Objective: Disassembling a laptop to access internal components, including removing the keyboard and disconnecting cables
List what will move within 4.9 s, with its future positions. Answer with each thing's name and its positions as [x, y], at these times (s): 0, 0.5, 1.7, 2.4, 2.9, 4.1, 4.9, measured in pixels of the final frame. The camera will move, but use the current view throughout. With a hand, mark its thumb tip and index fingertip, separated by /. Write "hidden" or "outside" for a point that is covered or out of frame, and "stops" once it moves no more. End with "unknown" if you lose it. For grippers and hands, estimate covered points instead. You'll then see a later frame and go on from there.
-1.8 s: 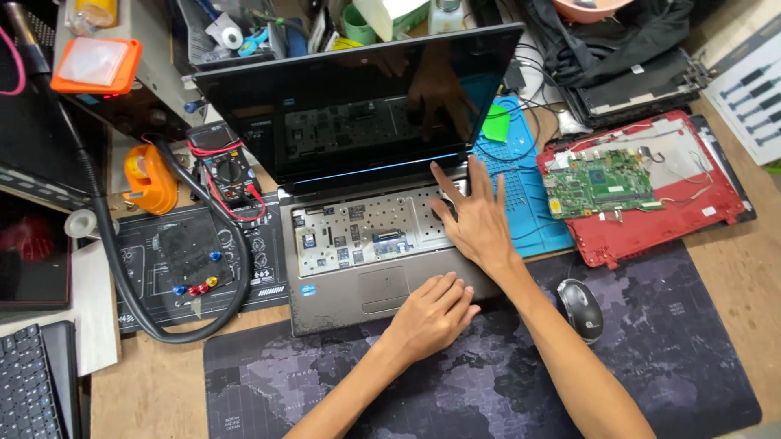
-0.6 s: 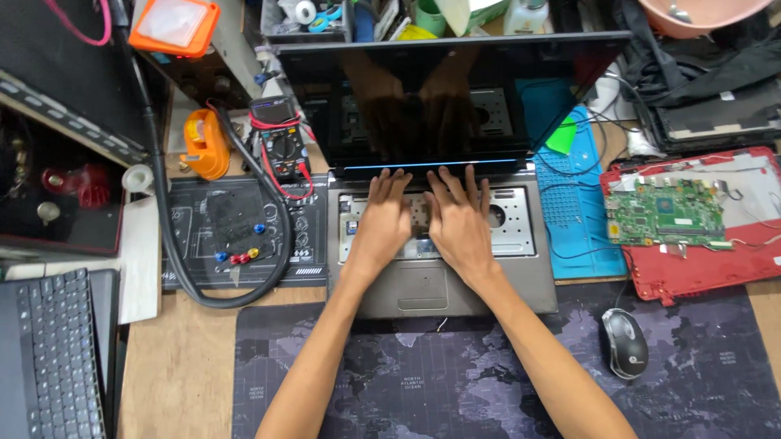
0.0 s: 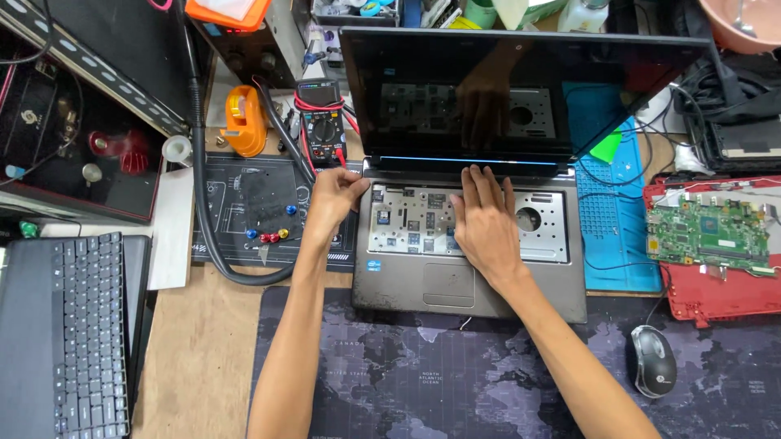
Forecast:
black laptop keyboard with silver back: [92, 335] [92, 335] [92, 335] [92, 335] [92, 335] [38, 359] outside
left hand: [372, 182]/[365, 179] [366, 182]/[359, 180] [374, 276]/[355, 275] [381, 218]/[370, 202] [363, 210]/[370, 195] [133, 290]/[83, 285] [14, 341]/[55, 301]
right hand: [453, 195]/[463, 173] [383, 194]/[382, 171] [396, 196]/[383, 174] [396, 197]/[404, 200] [419, 210]/[419, 211] [213, 352]/[203, 345] [202, 340]/[201, 336]

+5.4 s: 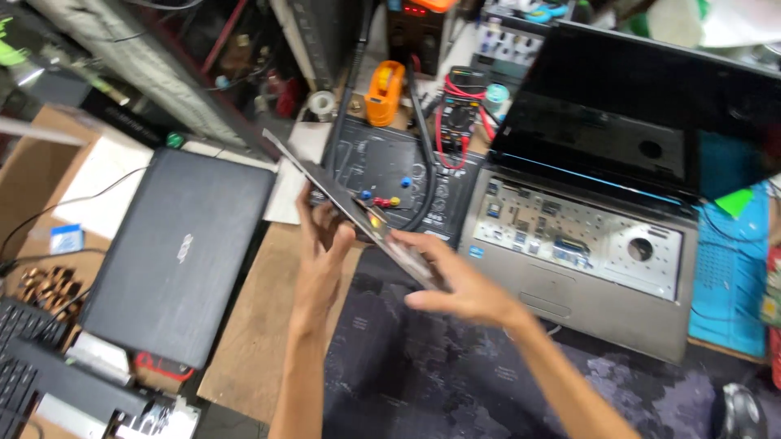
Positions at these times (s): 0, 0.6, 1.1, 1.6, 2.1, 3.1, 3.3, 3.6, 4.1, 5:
black laptop keyboard with silver back: [356, 213] [532, 259] [590, 280] [596, 298] [594, 304] [605, 307] [605, 313] [608, 316] [608, 330] [588, 299]
left hand: [359, 221]/[313, 176] [478, 242]/[422, 224] [482, 239]/[484, 232] [475, 294]/[501, 275] [540, 297]/[544, 265] [575, 261]/[570, 268] [575, 257]/[570, 265] [574, 258]/[568, 265] [565, 256]/[571, 236] [538, 247]/[552, 247]
right hand: [402, 307]/[393, 238] [576, 327]/[550, 263] [613, 359]/[591, 283] [628, 366]/[616, 294] [613, 370]/[605, 296] [598, 278]/[594, 266] [590, 269]/[584, 264] [588, 268]/[586, 263] [588, 283]/[587, 283] [580, 260]/[580, 260]

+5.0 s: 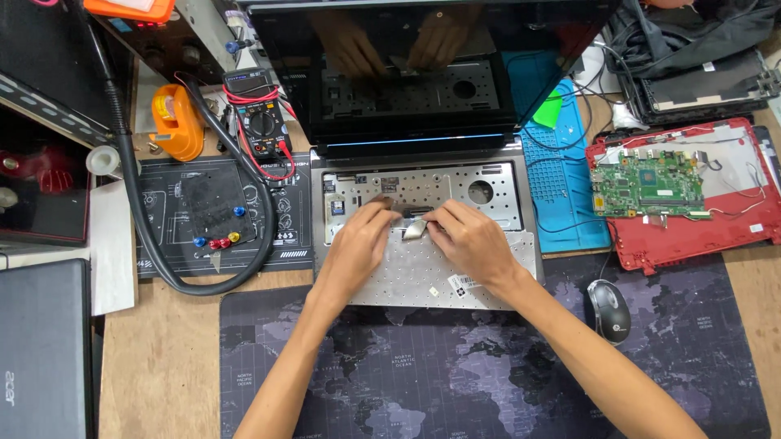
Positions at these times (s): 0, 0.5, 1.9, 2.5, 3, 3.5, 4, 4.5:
left hand: [387, 227]/[401, 222] [383, 232]/[400, 225] [388, 229]/[408, 221] [390, 231]/[413, 226] [390, 235]/[412, 224] [391, 239]/[415, 227] [397, 236]/[416, 224] [398, 241]/[416, 226]
right hand: [430, 224]/[430, 224] [429, 222]/[427, 222] [428, 218]/[427, 223] [449, 229]/[430, 230] [456, 244]/[427, 225] [455, 236]/[428, 225] [445, 230]/[426, 221] [437, 331]/[438, 255]

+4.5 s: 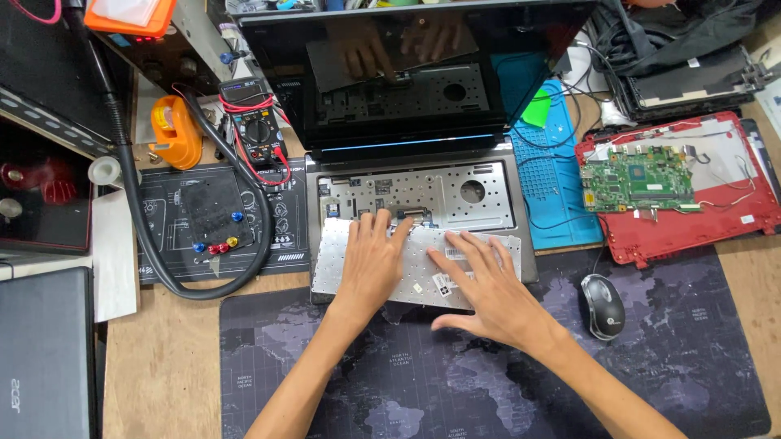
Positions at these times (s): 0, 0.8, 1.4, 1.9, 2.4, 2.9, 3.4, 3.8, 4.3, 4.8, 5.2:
black laptop keyboard with silver back: [417, 265] [398, 223] [412, 199] [414, 199] [413, 199] [409, 203] [407, 201] [405, 202] [412, 203] stops
left hand: [392, 240]/[409, 226] [327, 231]/[329, 221] [325, 211]/[317, 170] [355, 180]/[331, 168] [372, 181]/[347, 174] [351, 209]/[332, 182] [346, 215]/[330, 194] [341, 215]/[331, 194] [370, 197]/[358, 181] [428, 189]/[428, 165] [425, 184]/[427, 165]
right hand: [432, 328]/[430, 253] [478, 214]/[472, 203] [456, 175]/[459, 155] [447, 180]/[457, 158] [444, 184]/[457, 162] [448, 186]/[453, 162] [449, 187]/[453, 163] [449, 185]/[454, 163] [450, 187]/[456, 163] [448, 202]/[468, 166] [448, 206]/[480, 171]

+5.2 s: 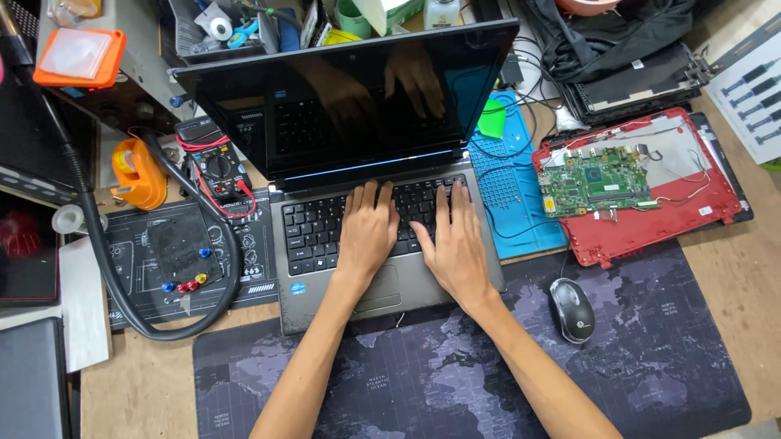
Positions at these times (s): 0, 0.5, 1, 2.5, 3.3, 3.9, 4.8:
dark Acer laptop with grey palm rest: [372, 185] [372, 185] [372, 185] [372, 185] [372, 185] [372, 185] [394, 231]
left hand: [390, 204]/[389, 185] [387, 204]/[389, 190] [389, 212]/[392, 189] [353, 229]/[353, 204] [338, 237]/[346, 212] [346, 239]/[347, 210] [391, 325]/[378, 324]
right hand: [412, 224]/[440, 188] [412, 223]/[431, 186] [415, 223]/[411, 191] [406, 224]/[395, 193] [368, 227]/[363, 208] [362, 108]/[361, 31] [417, 280]/[407, 272]

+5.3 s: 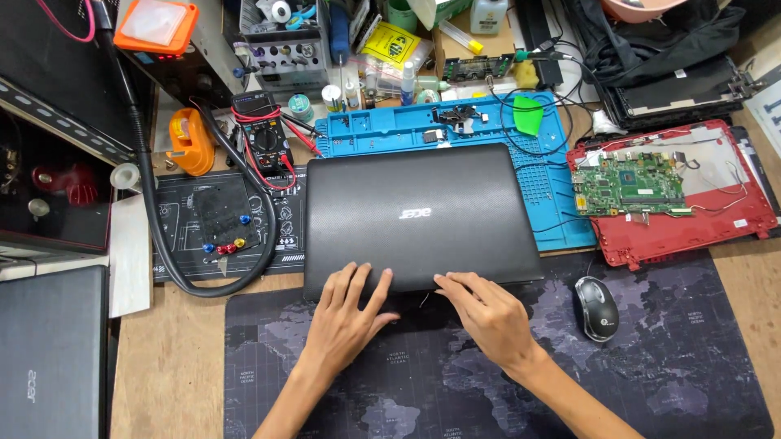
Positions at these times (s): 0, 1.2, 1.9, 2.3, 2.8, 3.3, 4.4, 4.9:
dark Acer laptop with grey palm rest: [419, 219] [421, 162] [418, 136] [409, 120] [415, 264] [415, 269] [415, 278] [419, 277]
crumpled white tissue: hidden [439, 169] [439, 169] [439, 169] [439, 169] [439, 169] [447, 149] [483, 92]
left hand: [397, 313]/[388, 273] [334, 176]/[254, 132] [301, 160]/[283, 140] [242, 157]/[209, 135] [311, 240]/[301, 238] [317, 239]/[307, 240] [353, 209]/[332, 193] [339, 207]/[330, 193]
right hand: [441, 291]/[437, 277] [515, 162]/[539, 126] [509, 130]/[542, 102] [564, 109]/[629, 83] [508, 207]/[527, 197] [493, 212]/[507, 213] [461, 159]/[453, 146] [492, 138]/[489, 93]

